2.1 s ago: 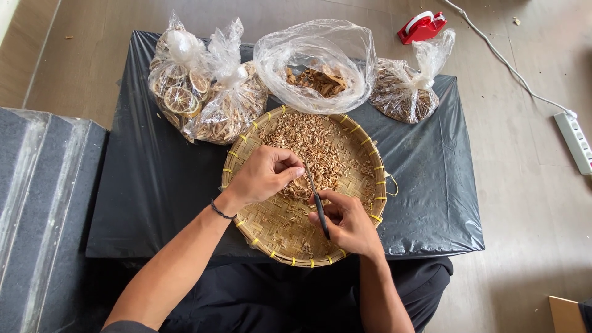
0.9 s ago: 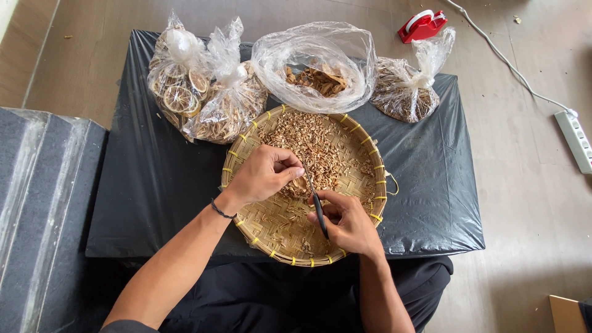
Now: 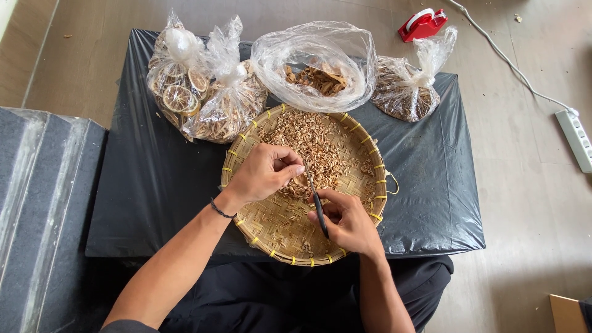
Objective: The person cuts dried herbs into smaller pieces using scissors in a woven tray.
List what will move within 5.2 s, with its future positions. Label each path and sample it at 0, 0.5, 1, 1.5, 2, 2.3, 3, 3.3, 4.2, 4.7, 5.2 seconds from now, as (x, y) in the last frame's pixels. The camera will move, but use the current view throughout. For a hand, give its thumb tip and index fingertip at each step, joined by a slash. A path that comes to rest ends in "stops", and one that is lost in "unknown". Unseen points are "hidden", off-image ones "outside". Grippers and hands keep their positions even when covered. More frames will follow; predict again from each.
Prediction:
dried herb slice: (304, 169) (305, 173) (307, 174) (305, 171) (290, 106) (306, 54) hidden hidden hidden hidden hidden
left hand: (299, 169)/(304, 171) (300, 168)/(305, 168) (301, 175)/(312, 174) (298, 169)/(304, 173) (283, 105)/(288, 114) (295, 62)/(306, 59) (296, 90)/(318, 54) (311, 83)/(317, 72) (307, 74)/(312, 76) (299, 60)/(317, 59) (318, 72)/(327, 58)

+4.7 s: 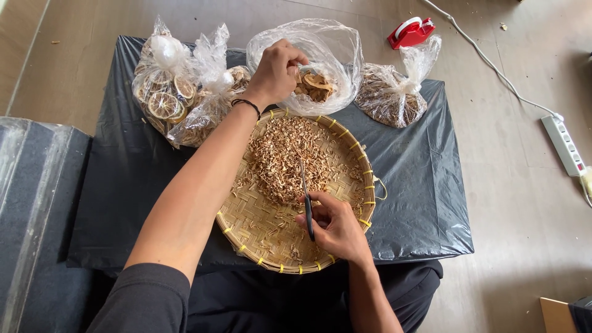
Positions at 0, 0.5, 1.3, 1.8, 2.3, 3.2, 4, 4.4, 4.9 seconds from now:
dried herb slice: (301, 68) (305, 74) (298, 160) (301, 166) (299, 165) (295, 177) (292, 182) (291, 184) (288, 186)
left hand: (287, 67)/(305, 66) (306, 79)/(314, 65) (287, 155)/(303, 162) (283, 168)/(297, 181) (294, 167)/(297, 162) (288, 176)/(290, 183) (289, 180)/(289, 190) (287, 180)/(288, 191) (285, 184)/(287, 190)
right hand: (294, 219)/(295, 207) (296, 216)/(299, 207) (306, 216)/(303, 201) (312, 219)/(301, 204) (302, 218)/(299, 202) (299, 220)/(295, 209) (299, 221)/(294, 214) (300, 221)/(294, 211) (302, 225)/(293, 219)

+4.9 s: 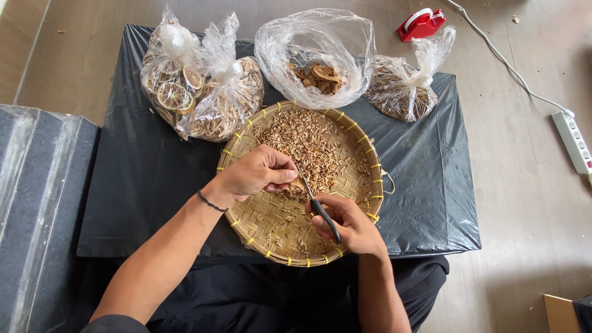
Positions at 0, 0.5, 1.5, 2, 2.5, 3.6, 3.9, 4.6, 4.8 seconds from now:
dried herb slice: (297, 179) (301, 173) (303, 169) (306, 170) stops
left hand: (294, 177)/(297, 184) (299, 171)/(302, 176) (301, 170)/(305, 167) (299, 174)/(304, 173) (299, 176)/(304, 176) (298, 176)/(299, 174) (299, 179)/(302, 177) stops

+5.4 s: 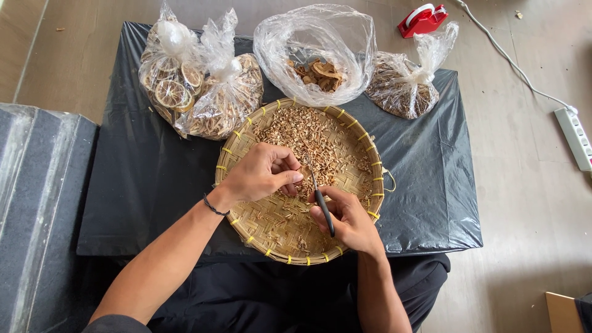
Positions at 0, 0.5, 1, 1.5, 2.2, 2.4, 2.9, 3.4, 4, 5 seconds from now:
left hand: (299, 178)/(300, 178) (296, 174)/(297, 171) (299, 177)/(303, 174) (302, 183)/(303, 180) (300, 181)/(301, 181) (300, 180)/(300, 180) (297, 172)/(301, 178) (296, 169)/(301, 174) (299, 169)/(301, 175) (300, 163)/(304, 165)

